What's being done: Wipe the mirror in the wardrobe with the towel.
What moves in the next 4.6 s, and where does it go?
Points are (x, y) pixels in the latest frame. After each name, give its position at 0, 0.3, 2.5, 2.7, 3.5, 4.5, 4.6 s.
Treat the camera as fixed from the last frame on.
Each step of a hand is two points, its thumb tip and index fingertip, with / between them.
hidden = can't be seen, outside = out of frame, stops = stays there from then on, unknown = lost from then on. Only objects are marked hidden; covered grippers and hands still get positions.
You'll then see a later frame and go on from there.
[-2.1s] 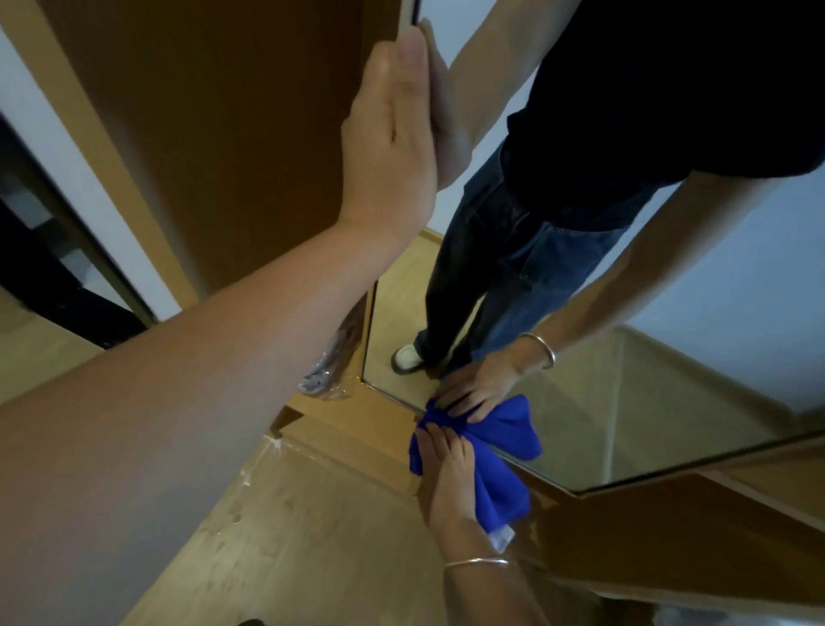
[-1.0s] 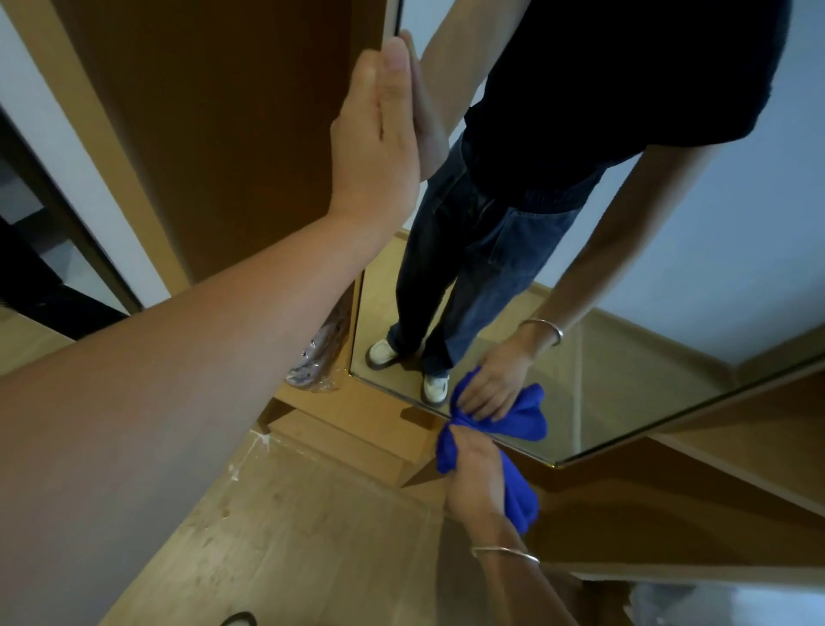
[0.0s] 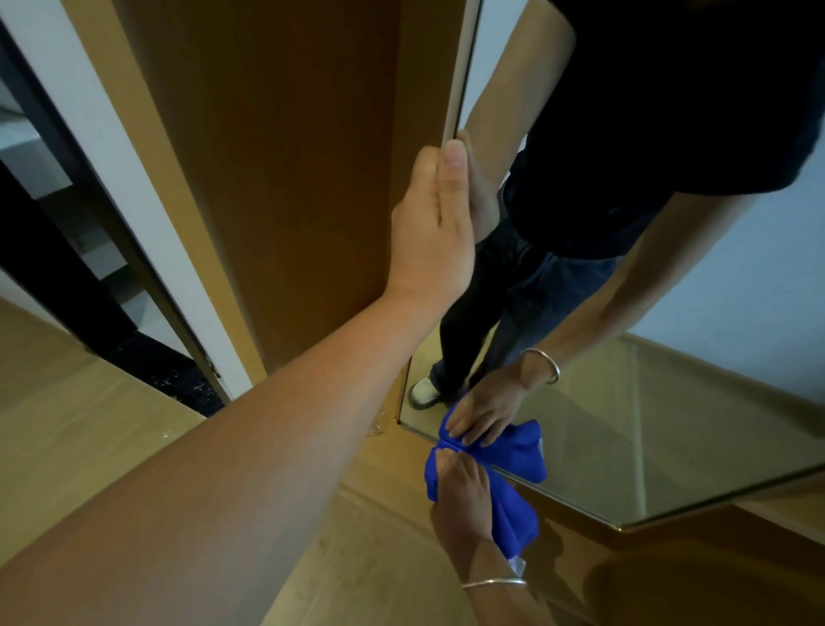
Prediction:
blue towel: (500, 503) (571, 519) hidden hidden hidden hidden hidden
right hand: (447, 520)/(433, 478) (509, 493)/(492, 450) unknown

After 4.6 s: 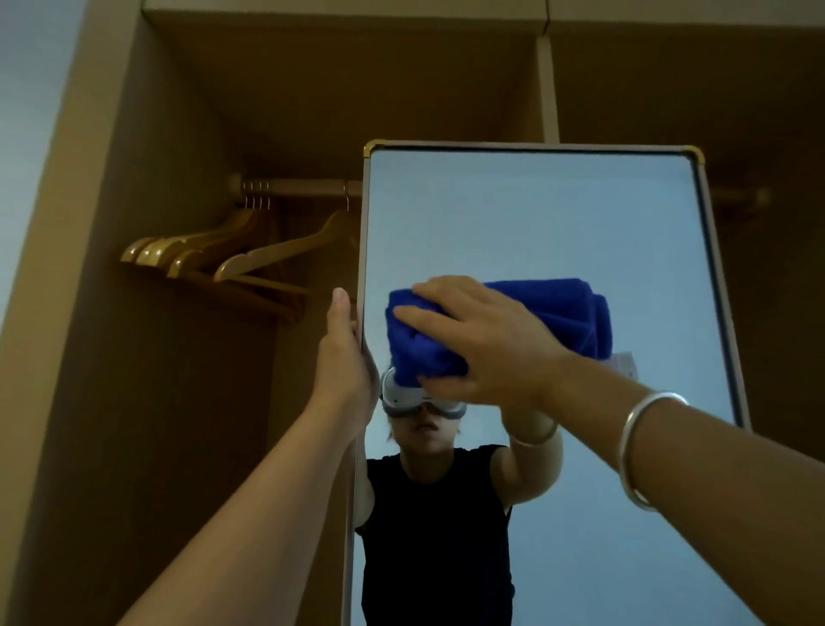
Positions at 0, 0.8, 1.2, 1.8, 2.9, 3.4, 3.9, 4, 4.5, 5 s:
blue towel: (516, 320) (498, 528) outside outside outside outside outside outside outside outside
left hand: (346, 282)/(368, 306) (400, 405)/(403, 408) outside outside outside outside outside outside outside outside
right hand: (423, 380)/(406, 309) (449, 418)/(467, 382) outside outside outside outside outside outside (545, 572)/(500, 579) (534, 558)/(495, 593)

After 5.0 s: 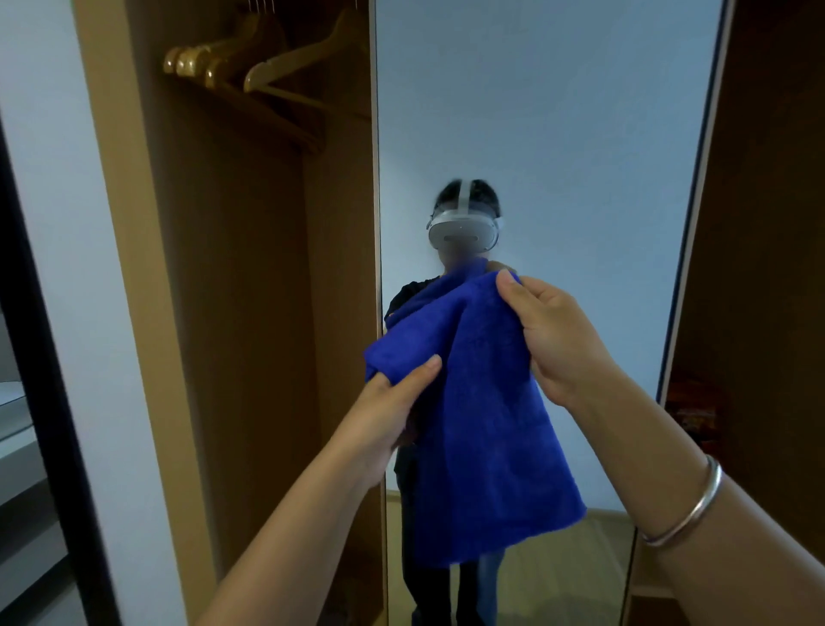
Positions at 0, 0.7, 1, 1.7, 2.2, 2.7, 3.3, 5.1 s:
blue towel: (480, 413) (478, 415) (462, 398) (450, 392) (505, 366) (493, 304) outside (678, 31)
left hand: (445, 361)/(430, 360) (451, 353)/(405, 309) (449, 340)/(401, 292) (409, 289)/(392, 300) (518, 297)/(502, 252) (525, 166)/(483, 189) (372, 26)/(350, 25) (375, 58)/(378, 60)
right hand: (493, 269)/(468, 292) (515, 271)/(505, 307) (513, 289)/(544, 290) (499, 307)/(503, 296) (524, 203)/(495, 216) (519, 243)/(485, 245) outside outside

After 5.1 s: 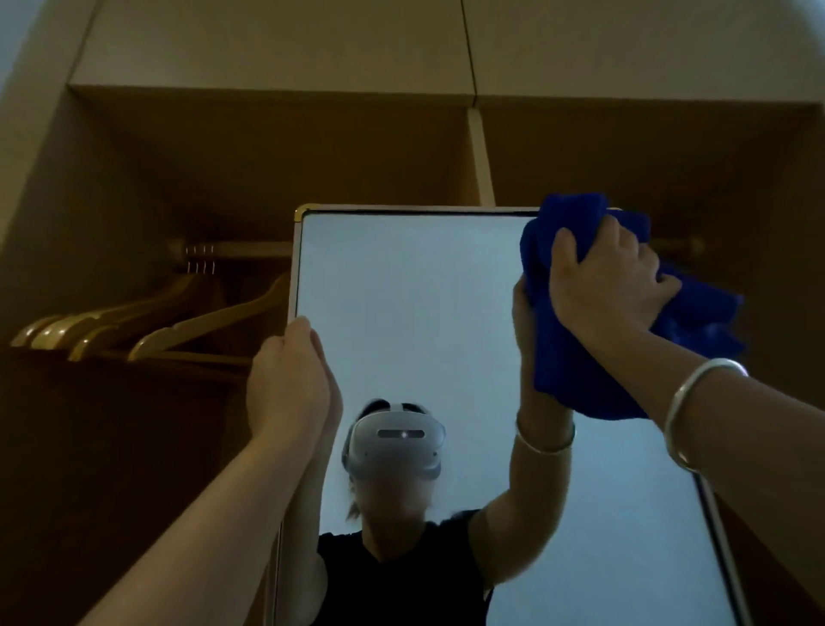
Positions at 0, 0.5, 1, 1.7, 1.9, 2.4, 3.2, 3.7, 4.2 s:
blue towel: (612, 310) (405, 280) (620, 277) (381, 334) (383, 366) (488, 364) (519, 427) (395, 487) (665, 477)
left hand: (296, 329)/(304, 327) (281, 299)/(312, 295) (242, 335)/(231, 346) (269, 363)/(304, 346) (257, 382)/(293, 367) (271, 357)/(309, 371) (270, 402)/(298, 436) (200, 430)/(304, 449) (284, 461)/(315, 471)
right hand: (564, 231)/(601, 221) (283, 287)/(301, 243) (580, 225)/(607, 218) (249, 348)/(285, 302) (252, 390)/(289, 340) (386, 376)/(408, 329) (416, 394)/(462, 345) (269, 563)/(301, 466) (595, 450)/(619, 407)

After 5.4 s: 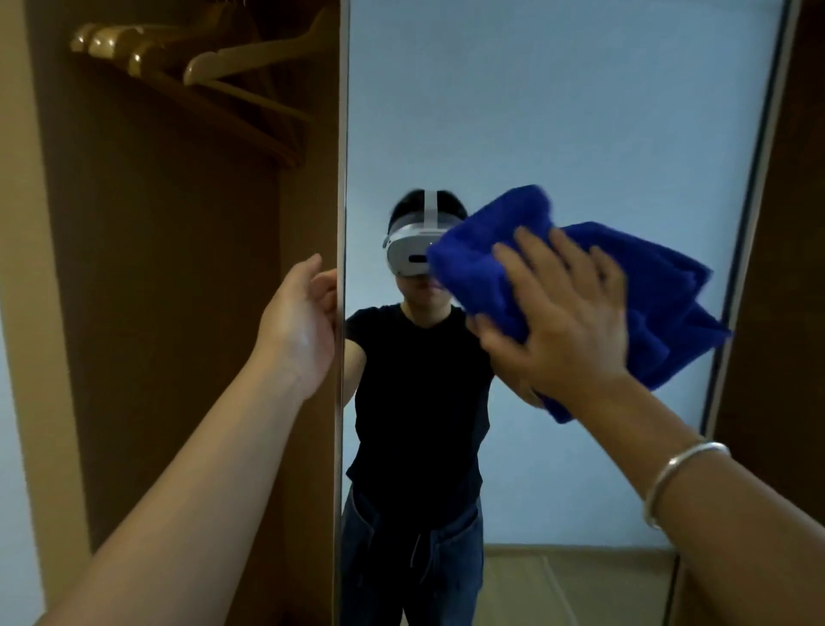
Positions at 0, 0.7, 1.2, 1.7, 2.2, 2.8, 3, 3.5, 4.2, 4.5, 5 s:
blue towel: (577, 294) (539, 336) (444, 393) (692, 429) (436, 444) (631, 533) (668, 559) (421, 565) (637, 623) outside outside
left hand: (328, 257)/(359, 273) (298, 353)/(372, 379) (311, 363)/(358, 369) (329, 376)/(371, 410) (323, 409)/(357, 414) (311, 425)/(354, 425) (326, 505)/(344, 493) (300, 531)/(357, 525) (314, 556)/(357, 551) (314, 580)/(356, 569) (305, 581)/(367, 591)
right hand: (482, 306)/(504, 246) (440, 315)/(487, 267) (361, 445)/(363, 376) (630, 415)/(682, 381) (348, 473)/(382, 406) (560, 549)/(591, 501) (612, 547)/(669, 521) (343, 587)/(374, 535) (590, 615)/(641, 588) outside/(601, 620) outside

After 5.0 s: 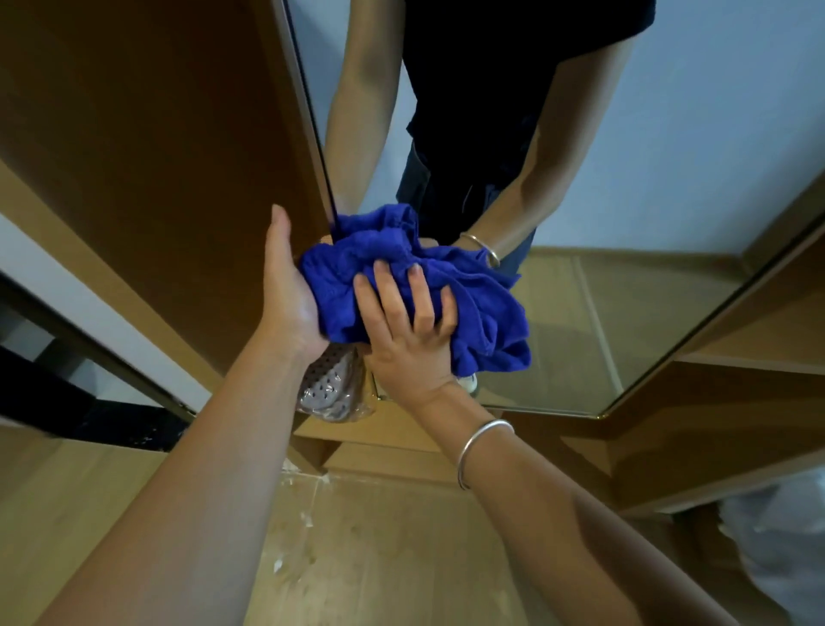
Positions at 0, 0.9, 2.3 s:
blue towel: (419, 290) (576, 348) (479, 393)
left hand: (289, 206)/(377, 226) (348, 274)/(377, 267) (354, 316)/(358, 322)
right hand: (368, 308)/(366, 269) (542, 337)/(611, 337) (452, 391)/(495, 375)

